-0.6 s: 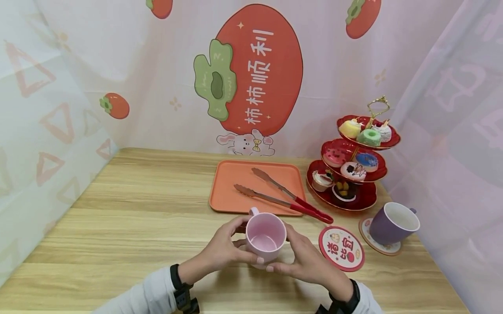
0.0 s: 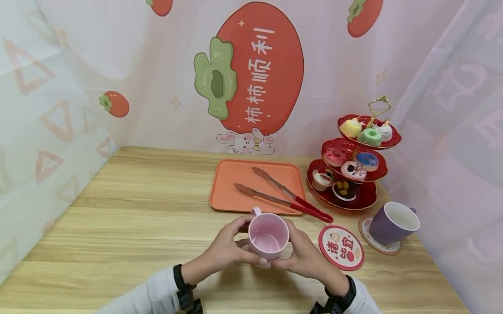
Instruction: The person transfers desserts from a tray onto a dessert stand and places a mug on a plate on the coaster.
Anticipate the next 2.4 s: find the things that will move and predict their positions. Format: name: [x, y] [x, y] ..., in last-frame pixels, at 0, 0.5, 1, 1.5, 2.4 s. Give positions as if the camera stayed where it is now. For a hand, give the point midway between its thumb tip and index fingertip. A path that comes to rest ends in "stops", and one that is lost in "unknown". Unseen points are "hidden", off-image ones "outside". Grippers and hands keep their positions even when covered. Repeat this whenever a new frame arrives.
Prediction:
pink mug: [268, 238] [269, 239] [283, 243] [304, 243] hidden
left hand: [260, 242] [261, 243] [250, 240] [239, 241] unknown
right hand: [266, 243] [268, 244] [281, 246] [302, 247] unknown

